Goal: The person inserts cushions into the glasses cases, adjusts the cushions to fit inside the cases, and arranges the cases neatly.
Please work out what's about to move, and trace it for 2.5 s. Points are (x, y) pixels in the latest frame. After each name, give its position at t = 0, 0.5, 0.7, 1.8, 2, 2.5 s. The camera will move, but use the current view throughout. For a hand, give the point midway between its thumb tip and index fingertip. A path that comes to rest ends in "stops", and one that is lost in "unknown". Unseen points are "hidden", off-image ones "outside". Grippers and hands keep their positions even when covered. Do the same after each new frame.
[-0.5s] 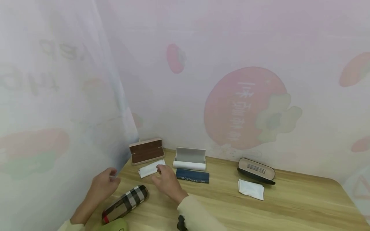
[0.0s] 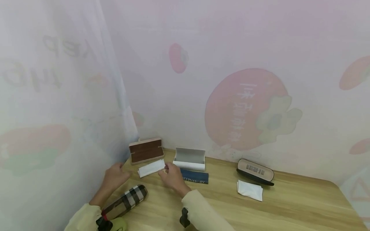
left hand: (122, 167) (125, 160) (126, 159) (128, 150) stops
right hand: (155, 166) (152, 162) (152, 160) (155, 151) stops

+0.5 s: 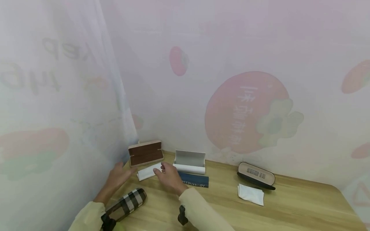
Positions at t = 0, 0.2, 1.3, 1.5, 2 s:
left hand: (124, 162) (125, 162) (127, 152) stops
right hand: (152, 165) (152, 163) (154, 154) stops

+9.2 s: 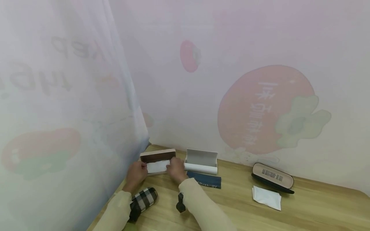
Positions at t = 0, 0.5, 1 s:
left hand: (140, 169) (135, 166) (137, 153)
right hand: (162, 166) (164, 165) (162, 152)

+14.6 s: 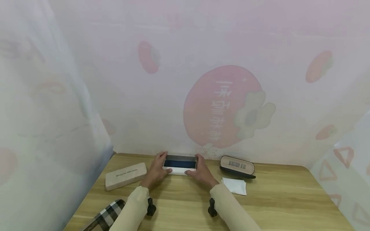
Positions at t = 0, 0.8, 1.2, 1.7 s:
left hand: (163, 160) (159, 169) (158, 172) (162, 166)
right hand: (184, 162) (184, 167) (184, 170) (187, 169)

